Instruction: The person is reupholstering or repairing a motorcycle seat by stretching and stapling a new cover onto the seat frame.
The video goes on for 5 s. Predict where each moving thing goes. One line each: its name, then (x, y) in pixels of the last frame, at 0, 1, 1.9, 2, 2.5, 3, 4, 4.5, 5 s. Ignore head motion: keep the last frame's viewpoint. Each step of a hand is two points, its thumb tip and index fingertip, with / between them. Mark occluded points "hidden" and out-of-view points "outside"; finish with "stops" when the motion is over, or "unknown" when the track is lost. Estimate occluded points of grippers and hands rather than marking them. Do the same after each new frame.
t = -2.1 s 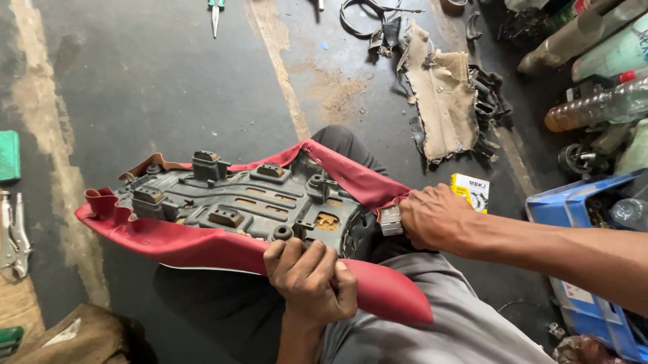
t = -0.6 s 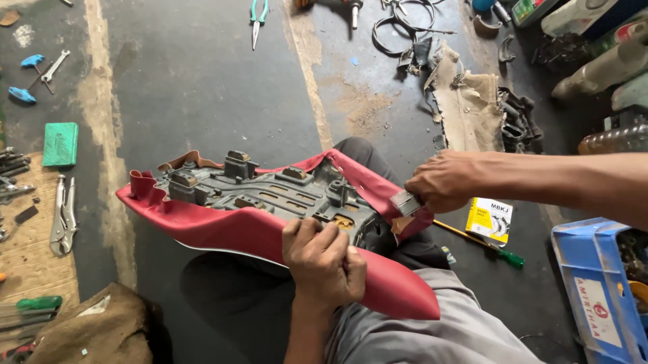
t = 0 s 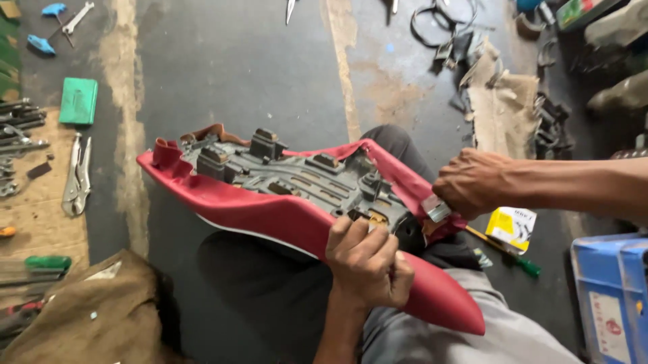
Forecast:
motorcycle seat with red and black cover: (302, 204) (307, 210) (348, 181) (353, 177) (384, 178) (354, 190) (327, 186) (328, 181) (318, 178)
metal staple gun with red grip: (437, 209) (422, 197) (488, 211) (477, 228) (469, 251) (497, 242) (447, 222) (488, 235) (456, 220)
left hand: (399, 257)/(389, 251) (412, 262)/(400, 256) (417, 269)/(400, 250) (417, 267)/(400, 244) (421, 226)/(408, 215) (422, 182)/(416, 170) (414, 179)/(410, 165) (411, 175)/(406, 167) (409, 172)/(401, 170)
right hand: (461, 215)/(466, 200) (428, 208)/(454, 187) (494, 222)/(500, 219) (486, 241)/(490, 234) (478, 263)/(481, 257) (519, 263)/(505, 247) (462, 240)/(470, 222) (512, 256)/(516, 250) (466, 233)/(482, 230)

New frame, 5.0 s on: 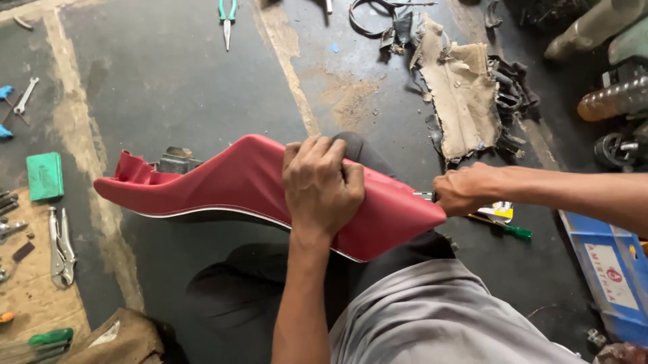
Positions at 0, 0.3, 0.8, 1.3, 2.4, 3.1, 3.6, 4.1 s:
motorcycle seat with red and black cover: (265, 190) (254, 190) (267, 197) (276, 191) (272, 240) (243, 218) (250, 210) (259, 167)
metal staple gun with red grip: (427, 196) (442, 201) (464, 207) (454, 244) hidden hidden hidden hidden
left hand: (348, 164)/(342, 164) (346, 166)/(339, 168) (344, 169)/(338, 165) (361, 183)/(348, 176) (354, 332)/(339, 311) outside (130, 324)/(170, 319) (312, 353)/(309, 321)
right hand: (438, 207)/(454, 200) (435, 211)/(445, 199) (483, 223)/(477, 220) (450, 264)/(457, 248) (402, 198)/(392, 187) outside outside (373, 209)/(348, 186)

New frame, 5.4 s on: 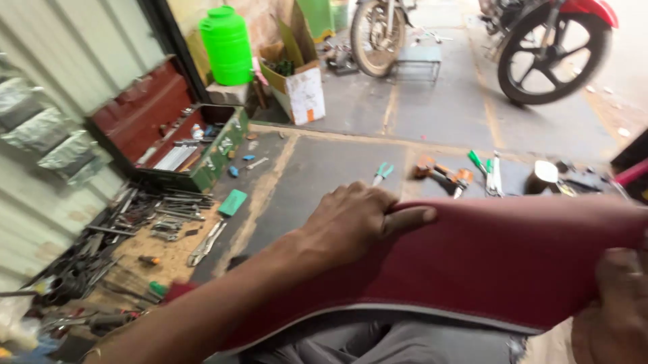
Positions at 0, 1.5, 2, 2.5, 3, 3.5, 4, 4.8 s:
motorcycle seat with red and black cover: (435, 273) (307, 329) (313, 334) outside outside outside (357, 347) (361, 349)
left hand: (428, 217)/(392, 226) (385, 243)/(388, 242) (386, 242)/(384, 233) (441, 310)/(423, 313) (440, 336)/(424, 357) (440, 340)/(426, 362) (429, 350)/outside outside
right hand: (610, 220)/(608, 213) (414, 251)/(407, 245) (416, 239)/(413, 239) (455, 310)/(471, 308) (437, 331)/(466, 340) (410, 350)/(423, 349) (419, 332)/(447, 353) (418, 357)/(446, 361)

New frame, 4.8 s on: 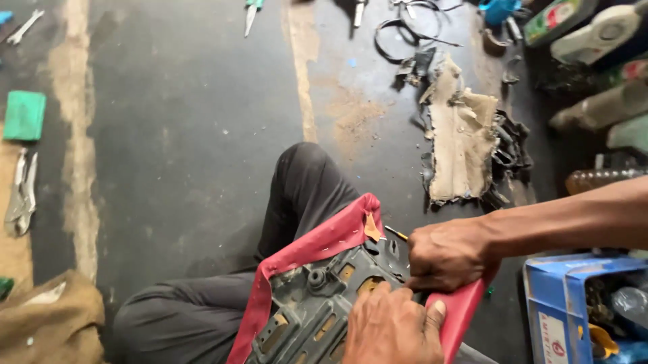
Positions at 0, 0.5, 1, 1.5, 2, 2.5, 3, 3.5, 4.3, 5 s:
motorcycle seat with red and black cover: (339, 303) (314, 316) (319, 334) (328, 321) (330, 315) (331, 308) (334, 299) (316, 298) (314, 290) (323, 290)
metal staple gun with red grip: (462, 319) (462, 319) (462, 319) (462, 319) (462, 319) (462, 319) (462, 319) (419, 285) (463, 269) (439, 254)
right hand: (412, 284)/(442, 274) (412, 321)/(450, 311) (412, 301)/(434, 298) (421, 289)/(432, 291) (420, 278)/(433, 283) (485, 304)/(449, 301) (428, 238)/(411, 226) (414, 302)/(436, 287) (501, 294)/(473, 263) (457, 280)/(449, 252)

